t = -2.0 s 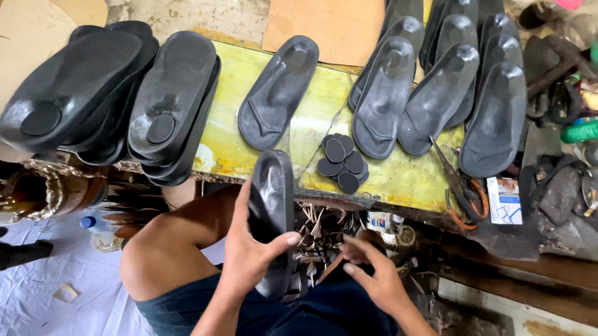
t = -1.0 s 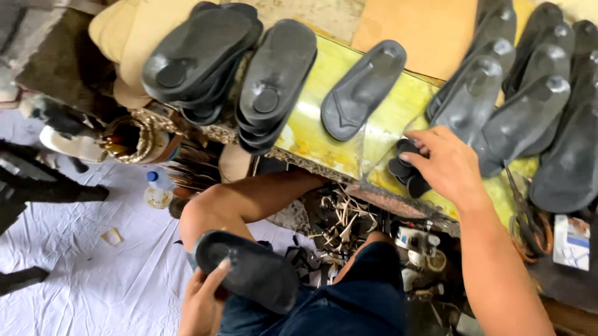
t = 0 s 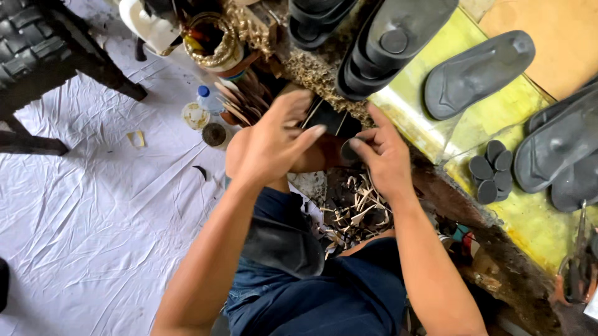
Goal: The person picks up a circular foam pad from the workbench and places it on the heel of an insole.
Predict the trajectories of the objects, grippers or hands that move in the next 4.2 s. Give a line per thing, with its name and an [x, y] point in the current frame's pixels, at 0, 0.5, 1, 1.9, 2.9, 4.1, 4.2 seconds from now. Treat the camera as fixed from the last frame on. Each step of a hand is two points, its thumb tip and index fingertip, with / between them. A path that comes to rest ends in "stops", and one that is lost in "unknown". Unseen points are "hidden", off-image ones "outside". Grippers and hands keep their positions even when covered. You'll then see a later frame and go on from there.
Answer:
round black foam pad: [351, 151] hidden hidden [459, 172] [405, 204] [371, 216] [368, 216]
wide stack of black insoles: [320, 19] [320, 19] [320, 19] [320, 19] [320, 19] outside outside
left hand: [321, 129]/[305, 92] [353, 95]/[347, 60] [348, 103]/[345, 69] [243, 254]/[246, 216] [334, 54]/[284, 0] [338, 4]/outside [341, 7]/outside
right hand: [355, 142]/[374, 105] [362, 133]/[383, 97] [373, 137]/[401, 97] [465, 167]/[470, 155] [410, 200]/[408, 185] [373, 210]/[369, 199] [372, 210]/[367, 199]

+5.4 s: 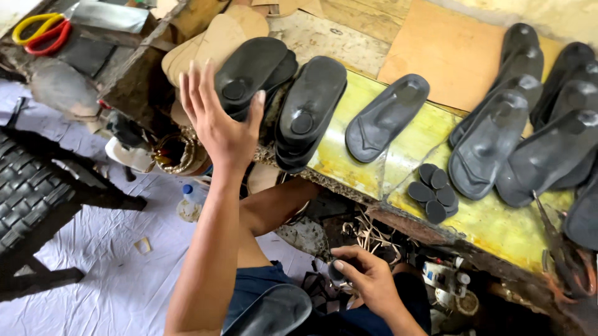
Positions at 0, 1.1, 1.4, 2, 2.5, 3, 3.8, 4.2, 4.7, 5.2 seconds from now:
black insole: [271, 314] [271, 314] [271, 314] [278, 276] [349, 204] [341, 185] [333, 177] [345, 173] [355, 180] [354, 182]
black insole: [387, 118] [387, 118] [387, 118] [387, 118] [377, 120] [409, 121] stops
round black foam pad: [338, 270] [343, 273] [349, 268] [379, 240] [385, 97] [433, 76] [401, 217] [378, 223] [341, 245] [339, 245]
wide stack of black insoles: [254, 75] [257, 81] [248, 147] stops
left hand: [258, 94]/[209, 63] [246, 103]/[248, 70] [245, 256]/[247, 226] [272, 298]/[266, 286] [341, 226]/[343, 207] [323, 208]/[333, 187] [319, 209]/[323, 177] [327, 198]/[333, 171] [329, 201]/[338, 178] [328, 202]/[339, 180]
right hand: [338, 262]/[332, 254] [343, 264]/[335, 254] [352, 262]/[347, 253] [385, 240]/[383, 227] [387, 99]/[388, 93] [434, 79]/[440, 76] [405, 220]/[418, 208] [387, 228]/[396, 218] [345, 235]/[341, 231] [342, 235]/[338, 231]

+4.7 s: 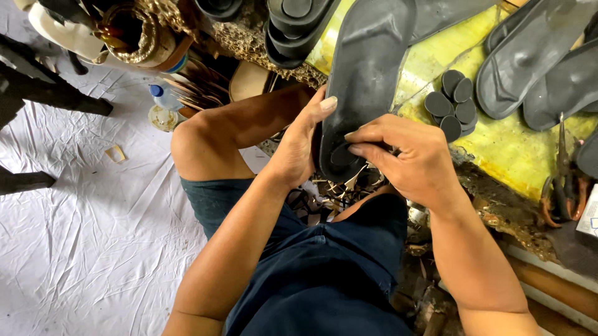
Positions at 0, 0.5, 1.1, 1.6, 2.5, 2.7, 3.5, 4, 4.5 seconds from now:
black insole: [367, 79] [367, 81] [371, 78] [369, 83] [363, 68] [349, 61] [371, 69] [384, 100] outside
round black foam pad: [344, 155] [342, 156] [342, 150] [344, 153] [355, 148] [352, 140] [350, 140] [369, 163] [299, 9]
left hand: [332, 102]/[345, 75] [332, 103]/[347, 76] [332, 103]/[351, 79] [336, 104]/[354, 78] [346, 124]/[344, 82] [329, 112]/[329, 74] [346, 86]/[353, 64] [362, 131]/[367, 106] outside
right hand: [350, 143]/[347, 138] [347, 144]/[343, 139] [353, 136]/[351, 134] [352, 136]/[356, 131] [342, 140]/[390, 104] [345, 130]/[379, 102] [359, 144]/[373, 105] [373, 156]/[390, 133] [475, 72]/[494, 48]

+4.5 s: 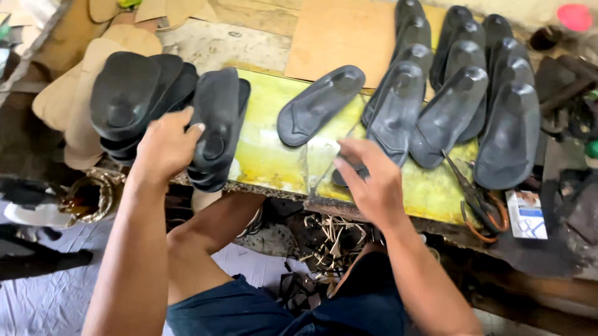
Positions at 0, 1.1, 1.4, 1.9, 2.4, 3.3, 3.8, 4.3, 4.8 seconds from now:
black insole: [320, 105] [285, 203] [287, 202] [306, 180] [320, 172] [311, 169] [304, 170] stops
round black foam pad: hidden hidden [348, 180] [368, 232] [312, 226] [302, 231] [299, 226] [302, 225] [306, 229]
left hand: [199, 126]/[191, 110] [266, 198]/[303, 186] [261, 197]/[304, 193] [281, 188]/[312, 187] [285, 191]/[313, 185] [278, 190]/[307, 183] [269, 190]/[301, 183] [271, 193]/[300, 183] [269, 193]/[299, 190]
right hand: [337, 161]/[339, 143] [359, 178]/[357, 166] [341, 178]/[343, 170] [372, 237]/[381, 212] [317, 220]/[314, 214] [302, 215]/[298, 218] [305, 229]/[308, 207] [327, 226]/[334, 193] [304, 243]/[322, 190]

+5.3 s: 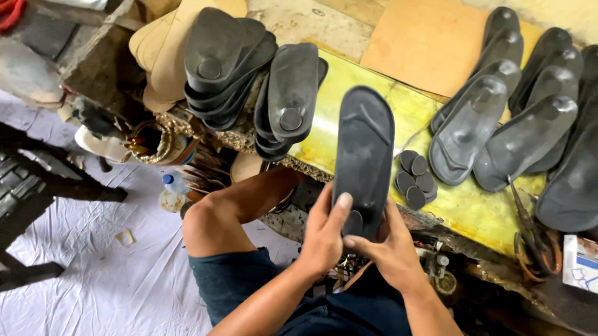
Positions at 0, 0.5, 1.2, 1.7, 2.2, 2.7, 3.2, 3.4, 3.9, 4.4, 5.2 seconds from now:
black insole: [363, 163] [283, 85] stops
black insole: [468, 128] [468, 128] [468, 128] [463, 120] [425, 65] [351, 101] [370, 115] [363, 159] [389, 168] [391, 149] [382, 152]
black insole: [462, 96] [462, 96] [462, 96] [479, 57] [356, 159] [337, 132] stops
round black foam pad: [352, 224] [274, 102] stops
round black foam pad: hidden hidden hidden hidden hidden hidden hidden hidden [443, 166] [403, 195] [363, 215]
left hand: [345, 197]/[355, 181] [267, 78]/[267, 63] [249, 164]/[241, 130] [350, 227]/[360, 219] [350, 173]/[320, 121] [327, 175]/[316, 144] [345, 149]/[339, 117] [340, 193]/[325, 162] [376, 220]/[373, 190] [347, 175]/[370, 159] [317, 180]/[356, 162]
right hand: [347, 237]/[364, 186] [324, 148]/[339, 111] [476, 108]/[514, 91] [459, 92]/[517, 58] [383, 134]/[361, 136] [459, 156]/[459, 148] [358, 179]/[380, 147] [394, 218]/[393, 198] [450, 166]/[445, 161] [413, 196]/[418, 184] [362, 206]/[361, 207]

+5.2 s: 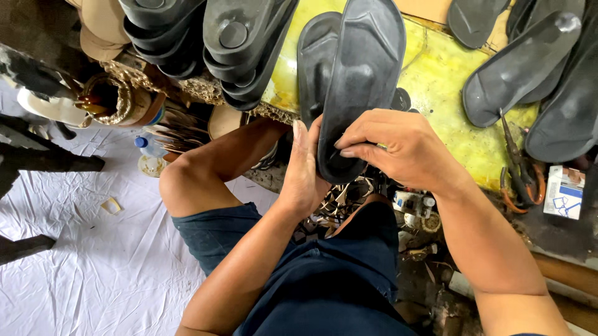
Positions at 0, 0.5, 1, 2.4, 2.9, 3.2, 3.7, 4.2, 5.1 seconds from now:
black insole: [363, 86] [356, 79] [350, 72] [336, 77] [340, 78] [351, 79] [381, 85] [440, 141] outside
round black foam pad: [342, 157] [339, 151] [328, 151] [311, 157] [320, 154] [338, 149] [370, 151] [415, 215] outside
left hand: [293, 124]/[335, 101] [285, 127]/[333, 103] [279, 129]/[324, 101] [274, 129]/[315, 101] [281, 131]/[323, 104] [297, 128]/[324, 108] [357, 151]/[354, 117] [402, 202]/[396, 167] outside
right hand: [341, 147]/[340, 149] [380, 119]/[374, 106] [346, 150]/[343, 132] [333, 141]/[328, 140] [338, 134]/[333, 135] [421, 140]/[426, 118] [368, 150]/[393, 114] [420, 186]/[410, 174] [429, 175]/[428, 161]

